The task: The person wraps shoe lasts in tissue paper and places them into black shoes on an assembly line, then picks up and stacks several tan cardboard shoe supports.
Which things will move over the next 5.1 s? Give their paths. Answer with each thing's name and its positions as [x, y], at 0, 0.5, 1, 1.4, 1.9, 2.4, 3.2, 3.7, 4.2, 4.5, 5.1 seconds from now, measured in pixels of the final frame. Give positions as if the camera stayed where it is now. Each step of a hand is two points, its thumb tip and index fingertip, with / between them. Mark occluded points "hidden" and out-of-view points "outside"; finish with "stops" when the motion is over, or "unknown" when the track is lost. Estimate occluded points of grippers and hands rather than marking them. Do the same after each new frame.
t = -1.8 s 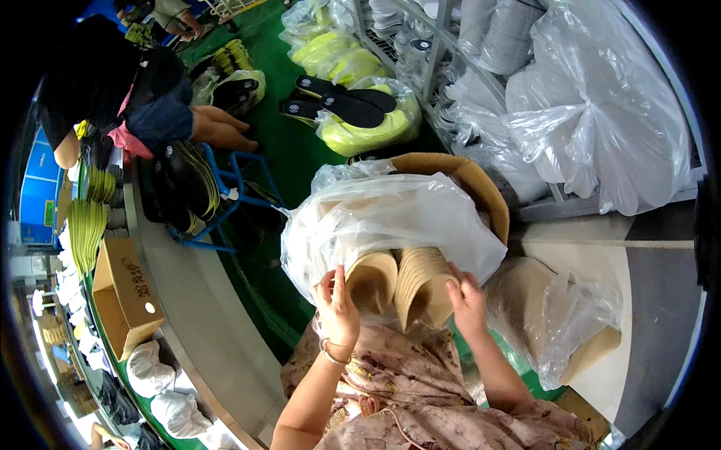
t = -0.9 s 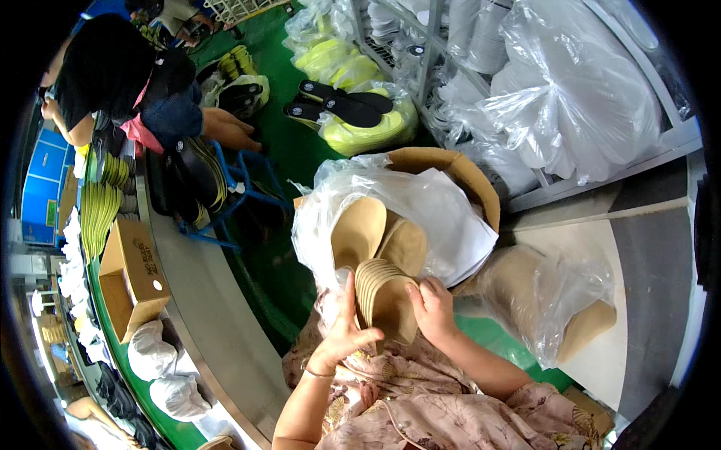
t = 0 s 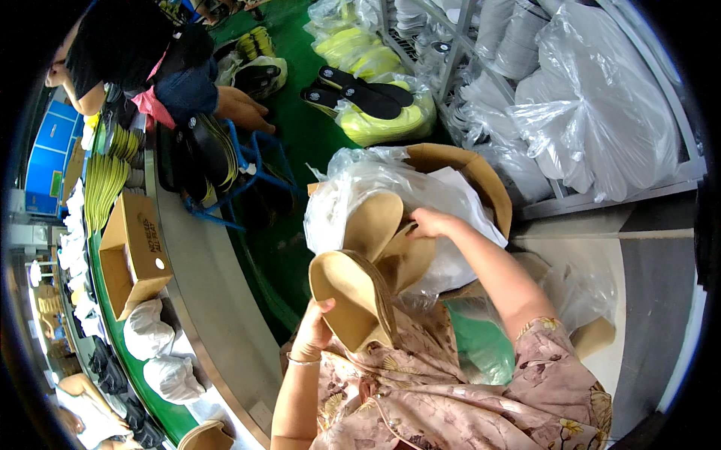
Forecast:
stack of tan cardboard shoe supports: [351, 299] [315, 324] [279, 368] [211, 444] outside outside outside outside outside outside outside
stack of tan cardboard shoe supports: [408, 256] [453, 273] [411, 268] [271, 311] outside outside outside outside outside outside outside
left hand: [329, 300]/[339, 281] [296, 322]/[311, 299] [289, 366]/[303, 325] [224, 425]/[215, 400] outside outside outside outside outside outside outside
right hand: [411, 241]/[409, 225] [456, 248]/[438, 240] [415, 216]/[407, 207] [213, 260]/[206, 259] outside outside outside outside outside outside outside

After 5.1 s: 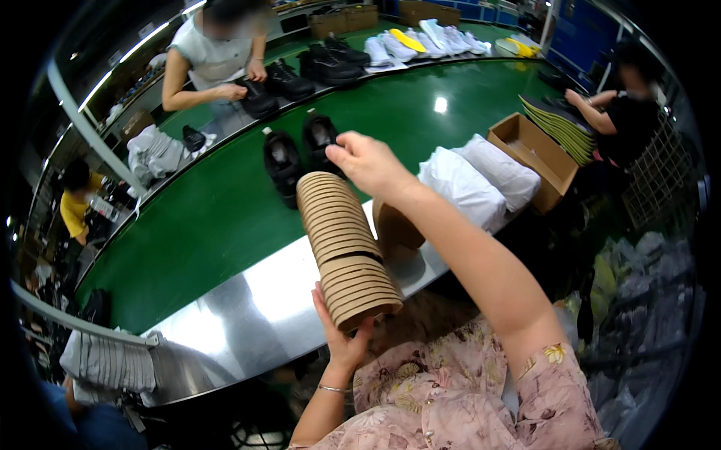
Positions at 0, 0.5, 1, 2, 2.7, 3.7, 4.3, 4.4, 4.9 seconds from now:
stack of tan cardboard shoe supports: hidden [569, 349] [513, 357] [570, 373] [597, 314] [262, 376] [241, 313] [242, 301] [236, 302]
translucent plastic bag: [540, 351] [540, 351] [532, 349] [510, 313] [496, 277] hidden hidden hidden hidden
left hand: [369, 319]/[314, 291] [400, 367]/[404, 352] [528, 354]/[539, 344] [552, 281]/[554, 278] [517, 255]/[504, 230] [342, 441]/[215, 402] [247, 342]/[215, 320] [245, 341]/[214, 321] [325, 354]/[293, 331]
right hand: [331, 149]/[341, 150] [614, 310]/[611, 305] [527, 356]/[529, 368] [595, 384]/[597, 371] [612, 344]/[615, 333] [349, 393]/[304, 398] [306, 363]/[272, 349] [383, 285]/[366, 273] [408, 229]/[405, 186]

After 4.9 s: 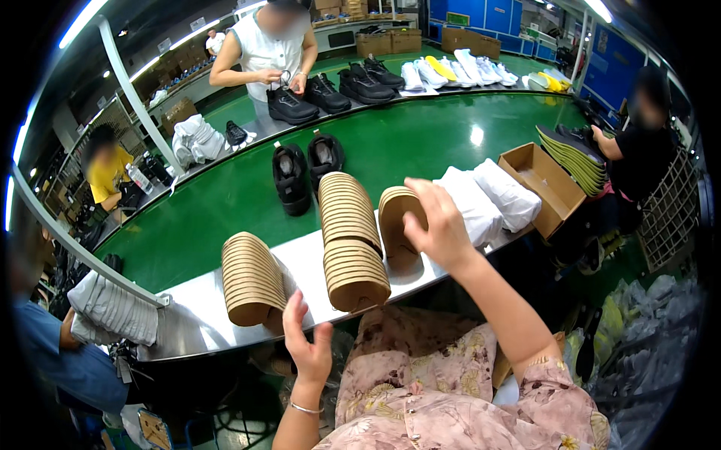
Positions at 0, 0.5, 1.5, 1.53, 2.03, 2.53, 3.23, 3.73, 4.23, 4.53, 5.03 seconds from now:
stack of tan cardboard shoe supports: [356, 274] [356, 281] [412, 237] [412, 237] [413, 240] [408, 228] stops
stack of tan cardboard shoe supports: [347, 208] [356, 214] [329, 234] stops
single tan cardboard shoe support: hidden hidden hidden hidden [416, 249] [500, 273] [487, 367] [466, 364] [474, 374] [470, 376] [463, 375]
left hand: [319, 321]/[297, 296] [370, 216]/[357, 181] [425, 192]/[415, 192] [425, 194]/[415, 191] [421, 207]/[410, 190] [408, 181]/[399, 169] [494, 340]/[495, 364] [470, 339]/[470, 346] [481, 349]/[479, 354] [475, 353]/[474, 358] [468, 352]/[467, 355]
right hand: [410, 224]/[410, 187] [388, 288]/[381, 260] [438, 237]/[439, 217] [436, 236]/[439, 215] [436, 235]/[435, 233] [534, 277]/[541, 275] [520, 341]/[520, 342] [485, 408]/[499, 399] [499, 418]/[501, 413] [482, 419]/[484, 417] [486, 421]/[487, 419]

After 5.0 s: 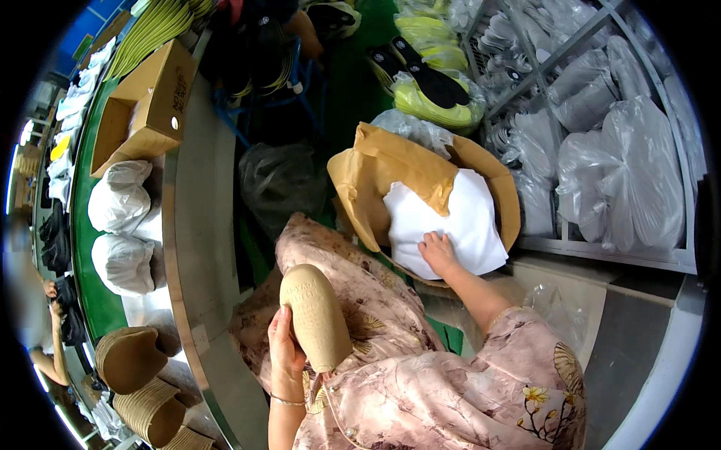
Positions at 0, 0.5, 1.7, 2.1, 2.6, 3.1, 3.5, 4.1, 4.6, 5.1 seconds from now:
single tan cardboard shoe support: [315, 317] [310, 314] [254, 291] [232, 318] hidden hidden hidden hidden hidden hidden
white tissue paper sheet: [444, 228] [441, 227] [271, 295] [240, 325] [249, 430] outside outside outside outside outside
left hand: [285, 307]/[295, 299] [279, 304]/[291, 297] [264, 300]/[257, 282] [228, 328]/[223, 312] [236, 410]/[222, 394] [231, 440]/[241, 433] outside outside outside outside
right hand: [427, 251]/[425, 248] [424, 231]/[427, 229] [281, 304]/[272, 286] [232, 319]/[199, 282] [265, 391]/[194, 367] [274, 412]/[220, 433] [281, 441]/[224, 446] [261, 437]/[209, 438] outside/[214, 448] [204, 435]/[212, 436]

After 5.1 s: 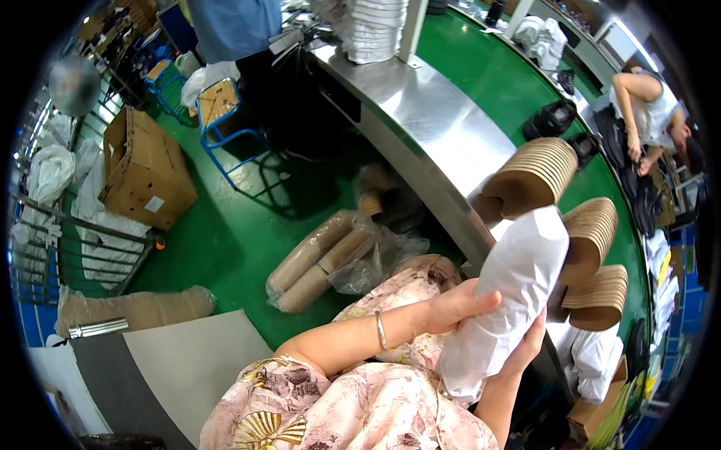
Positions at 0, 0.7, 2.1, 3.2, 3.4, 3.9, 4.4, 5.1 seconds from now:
white tissue paper sheet: [507, 298] [524, 342] [563, 339] [575, 358] [576, 361] [601, 388] [621, 400] [616, 434]
left hand: [500, 295]/[517, 292] [548, 327]/[547, 318] [560, 370]/[562, 354] [592, 329]/[592, 296] [599, 303]/[594, 304] [636, 366]/[631, 361] [647, 369]/[642, 369] [640, 351]/[641, 336]
right hand: [539, 307]/[526, 287] [530, 386]/[548, 336] [546, 392]/[548, 370] [539, 389]/[575, 402] [539, 391]/[580, 404] [577, 410]/[582, 402] [609, 418]/[609, 409] [610, 445]/outside

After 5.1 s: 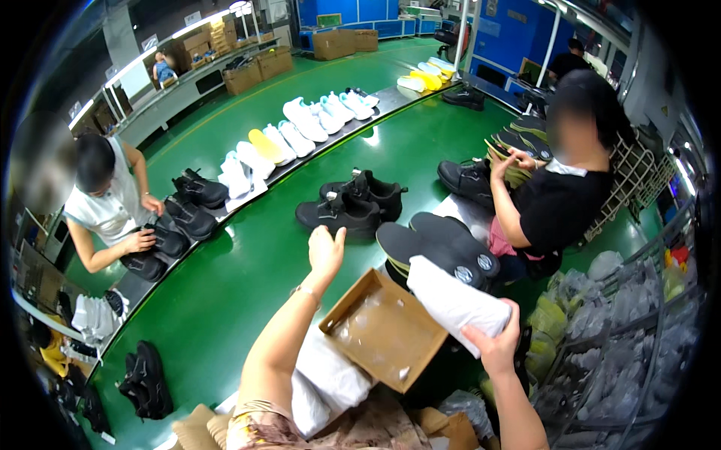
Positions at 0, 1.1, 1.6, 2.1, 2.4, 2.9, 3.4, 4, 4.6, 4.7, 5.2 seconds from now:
white tissue paper sheet: [456, 304] [328, 250] hidden hidden hidden hidden hidden hidden hidden hidden hidden
black shoe: [337, 216] [311, 238] [315, 243] [319, 249] [309, 254] stops
left hand: [344, 229]/[325, 229] [318, 238]/[314, 241] [319, 243]/[315, 243] [319, 238]/[312, 242] [282, 231]/[266, 222] [254, 446]/[236, 437] outside outside outside outside outside/[180, 448]
right hand: [467, 329]/[496, 301] [335, 262]/[334, 239] [334, 261]/[334, 248] [332, 257]/[329, 247] [356, 244]/[355, 229] [357, 372]/[351, 366] [276, 429]/[269, 425] outside outside outside outside

